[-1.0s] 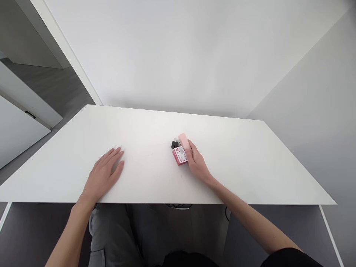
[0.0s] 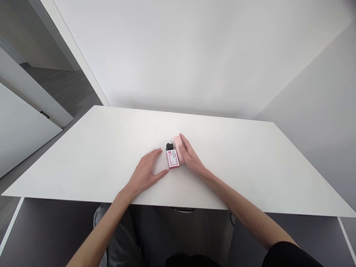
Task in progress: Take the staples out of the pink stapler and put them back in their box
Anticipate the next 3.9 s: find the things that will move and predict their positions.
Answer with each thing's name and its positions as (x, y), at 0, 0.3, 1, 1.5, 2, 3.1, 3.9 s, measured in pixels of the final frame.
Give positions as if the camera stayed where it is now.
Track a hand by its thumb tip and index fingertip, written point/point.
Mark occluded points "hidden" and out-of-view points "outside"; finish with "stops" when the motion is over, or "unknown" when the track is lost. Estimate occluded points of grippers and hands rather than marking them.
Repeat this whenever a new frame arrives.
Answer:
red and white staple box: (172, 158) (171, 158) (141, 150) (116, 144) (126, 144) stops
red and white staple box: hidden hidden hidden (112, 152) (109, 152) (99, 155) hidden
left hand: (167, 170)/(162, 150) (170, 170)/(165, 146) (142, 159)/(131, 141) (119, 151)/(107, 142) (116, 154)/(106, 144) (106, 160)/(107, 150) (126, 160)/(129, 145)

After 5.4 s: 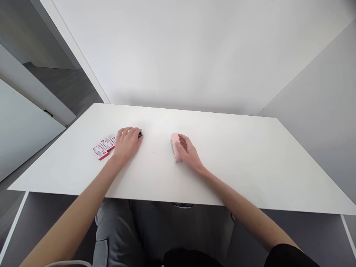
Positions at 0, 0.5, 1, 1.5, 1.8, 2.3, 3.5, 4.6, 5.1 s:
pink stapler: (176, 147) (176, 145) (172, 145) (171, 147) (173, 146) (175, 148) (176, 149) (170, 153) (170, 152)
black binder clips: (140, 134) (126, 134) stops
silver strip of staples: hidden hidden hidden hidden hidden hidden hidden (163, 149) (159, 210)
left hand: (141, 137)/(143, 132) (136, 139)/(137, 130) (170, 149)/(169, 147) (168, 150)/(166, 149) (169, 150)/(168, 150) (172, 152)/(171, 151) (171, 154)/(171, 153) (161, 149)/(161, 151) (149, 141)/(149, 144)
right hand: (177, 142)/(176, 134) (173, 152)/(174, 137) (172, 150)/(172, 143) (172, 152)/(172, 145) (173, 148)/(174, 142) (174, 147)/(175, 141) (175, 149)/(174, 142) (171, 154)/(170, 146) (171, 154)/(170, 146)

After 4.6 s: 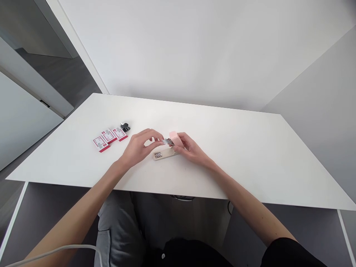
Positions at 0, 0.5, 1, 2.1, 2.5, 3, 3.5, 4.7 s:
pink stapler: (172, 145) (173, 145) (171, 145) (157, 130) (144, 118) (142, 113) stops
silver strip of staples: (165, 142) (161, 202) hidden hidden hidden hidden hidden hidden
white cabinet door with gray inside: (292, 234) (292, 234) (292, 234) (292, 234) (292, 234) (292, 234) (294, 252) (278, 205)
left hand: (163, 142)/(163, 144) (150, 133)/(150, 136) (147, 138)/(149, 145) (140, 141)/(142, 145) (141, 146)/(143, 151) (145, 147)/(147, 150) (149, 148)/(150, 150) (238, 173)/(231, 172)
right hand: (174, 147)/(172, 139) (173, 147)/(172, 139) (172, 149)/(171, 142) (156, 137)/(158, 133) (140, 129)/(147, 118) (302, 197)/(295, 186) outside (267, 206)/(277, 207)

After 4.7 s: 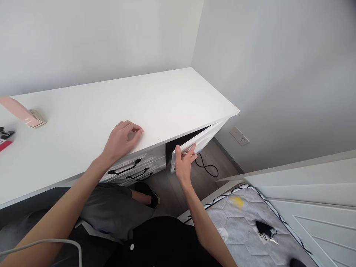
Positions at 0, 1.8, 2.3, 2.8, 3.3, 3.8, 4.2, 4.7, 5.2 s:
red and white staple box: (4, 145) (4, 145) (4, 145) (4, 145) (4, 145) (4, 145) (4, 145) (4, 145) outside
silver strip of staples: hidden hidden hidden hidden (220, 130) (96, 117) (89, 117) (83, 122) (85, 121)
white cabinet door with gray inside: (197, 142) hidden hidden hidden (199, 152) stops

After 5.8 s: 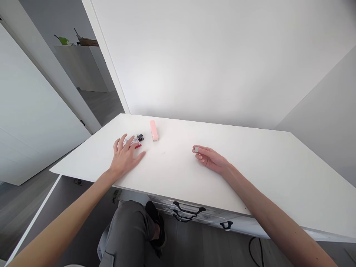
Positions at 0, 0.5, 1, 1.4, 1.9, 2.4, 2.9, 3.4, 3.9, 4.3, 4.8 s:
red and white staple box: (136, 143) (138, 146) (177, 165) (179, 159) (179, 157) (182, 161) (186, 167) (187, 168) (193, 173) stops
silver strip of staples: (196, 149) (197, 149) (198, 148) (196, 148) (195, 151) (194, 155) (193, 152) (190, 153) (183, 162) (182, 164) hidden
left hand: (144, 152)/(141, 144) (144, 150)/(139, 139) (183, 172)/(180, 154) (181, 162)/(178, 157) (181, 159)/(177, 153) (183, 164)/(180, 157) (186, 169)/(185, 160) (177, 158)/(177, 153) (180, 159)/(182, 154) stops
right hand: (197, 149)/(194, 151) (197, 148)/(194, 151) (198, 146)/(195, 149) (197, 148)/(193, 149) (196, 150)/(192, 151) (194, 154)/(191, 155) (193, 151)/(193, 152) (191, 153)/(190, 152) (184, 164)/(182, 162) (184, 167)/(182, 164) (187, 177)/(185, 163)

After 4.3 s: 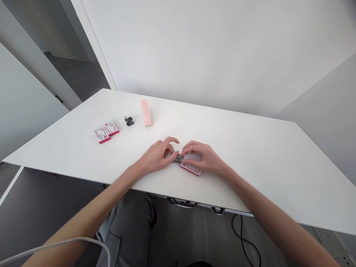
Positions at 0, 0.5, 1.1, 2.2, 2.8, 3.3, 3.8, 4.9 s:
red and white staple box: (190, 167) (190, 164) (190, 161) (190, 157) (191, 157) (191, 157) (190, 157) (184, 157)
left hand: (178, 152)/(180, 146) (179, 154)/(181, 147) (180, 158)/(184, 148) (183, 164)/(180, 155) (183, 161)/(180, 158) (183, 162)/(180, 158) (183, 163)/(180, 159) (184, 167)/(180, 152)
right hand: (182, 162)/(180, 158) (185, 173)/(183, 156) (183, 169)/(183, 155) (186, 163)/(187, 153) (186, 163)/(187, 152) (186, 164)/(187, 152) (185, 164)/(187, 153) (185, 163)/(184, 151)

